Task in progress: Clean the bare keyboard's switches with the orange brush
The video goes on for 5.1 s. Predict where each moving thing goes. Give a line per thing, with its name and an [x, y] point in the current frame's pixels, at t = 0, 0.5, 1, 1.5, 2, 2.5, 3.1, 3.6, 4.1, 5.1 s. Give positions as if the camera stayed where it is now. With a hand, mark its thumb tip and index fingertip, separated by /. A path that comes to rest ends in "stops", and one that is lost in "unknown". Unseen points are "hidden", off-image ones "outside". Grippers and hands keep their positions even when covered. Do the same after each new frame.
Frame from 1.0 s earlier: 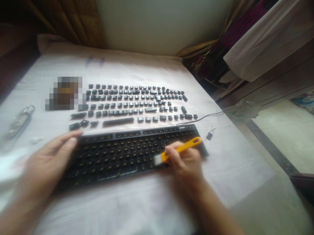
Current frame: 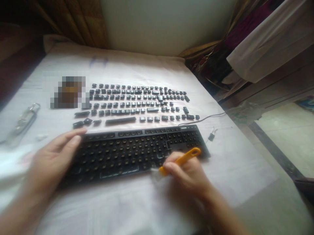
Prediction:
orange brush: [178, 162] [187, 159] [177, 162] [189, 160] [191, 161] [187, 162] [201, 153] [194, 151] [207, 148] [213, 151]
left hand: [79, 138]/[80, 130] [79, 138]/[81, 131] [79, 138]/[81, 131] [79, 137]/[81, 131] [79, 137]/[82, 131] [79, 138]/[81, 131] [80, 139]/[84, 132] [105, 159]/[115, 147] [154, 174]/[156, 158] [153, 165]/[157, 158]
right hand: [164, 161]/[165, 170] [174, 156]/[171, 158] [166, 164]/[163, 170] [176, 158]/[172, 160] [181, 162]/[176, 166] [176, 160]/[173, 168] [188, 151]/[184, 151] [184, 148]/[180, 156] [197, 142]/[193, 146] [199, 145]/[195, 148]

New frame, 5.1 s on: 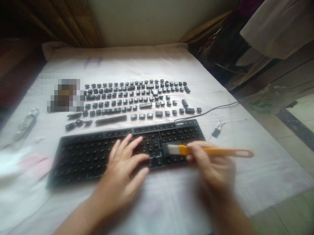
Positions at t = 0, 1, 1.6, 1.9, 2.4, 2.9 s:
orange brush: [208, 151] [207, 151] [188, 158] [177, 160] [173, 156] [166, 157]
left hand: [141, 166]/[148, 158] [139, 166]/[147, 158] [141, 176]/[150, 162] stops
right hand: [192, 145]/[187, 148] [189, 145]/[185, 149] [175, 155]/[169, 154] [163, 158]/[158, 160] [162, 151]/[155, 151] [158, 153]/[152, 154]

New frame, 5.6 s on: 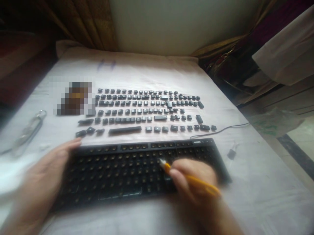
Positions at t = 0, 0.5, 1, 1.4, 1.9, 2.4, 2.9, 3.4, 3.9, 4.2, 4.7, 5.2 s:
orange brush: [187, 178] [184, 192] [185, 190] [179, 196] [190, 188] [181, 195] [195, 212] [179, 216] [201, 188] [199, 185] [186, 184] [169, 205]
right hand: [172, 168]/[171, 175] [166, 193]/[165, 185] [159, 191]/[163, 182] [152, 200]/[156, 185] [176, 186]/[171, 183] [162, 200]/[166, 196] [169, 218]/[172, 206] [152, 234]/[160, 212] [184, 192]/[185, 198] [174, 191]/[176, 197] [172, 189]/[167, 198] [151, 203]/[148, 212]

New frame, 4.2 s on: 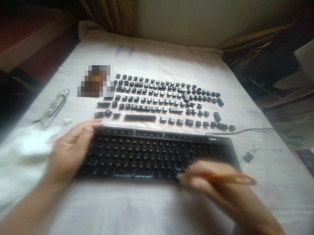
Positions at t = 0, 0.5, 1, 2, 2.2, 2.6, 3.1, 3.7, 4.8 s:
orange brush: [216, 178] [202, 174] [183, 190] [193, 171] [188, 174] [178, 193] [203, 169] [186, 184] [195, 183]
right hand: [189, 179]/[189, 185] [186, 177]/[181, 184] [165, 185]/[161, 193] [180, 176]/[172, 181] [176, 177]/[171, 187] [160, 187]/[153, 191] [184, 170]/[179, 172] [167, 176]/[163, 184] [173, 171]/[169, 176]

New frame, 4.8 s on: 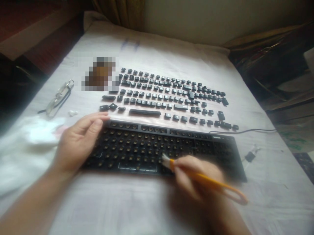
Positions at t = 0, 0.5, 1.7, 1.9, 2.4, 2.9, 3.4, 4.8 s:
orange brush: [200, 177] [194, 191] [194, 187] [222, 187] [201, 168] [197, 169] [221, 177] [196, 180]
right hand: [179, 165]/[174, 170] [169, 181]/[169, 181] [170, 174]/[171, 178] [184, 165]/[183, 170] [183, 158]/[178, 155] [181, 160]/[174, 157] [190, 161]/[185, 158] [174, 168]/[168, 168]

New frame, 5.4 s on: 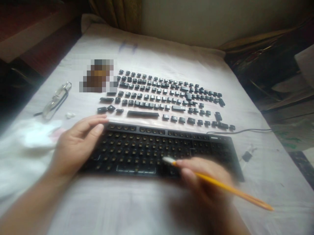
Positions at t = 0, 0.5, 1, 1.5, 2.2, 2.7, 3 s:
orange brush: [212, 181] [190, 181] [206, 179] [196, 189] [200, 185] [191, 194] [185, 189]
right hand: [182, 168]/[175, 168] [169, 169]/[163, 171] [182, 167]/[177, 170] [177, 177]/[172, 186] [180, 175]/[178, 187] [171, 180]/[165, 191] [168, 182]/[159, 181]

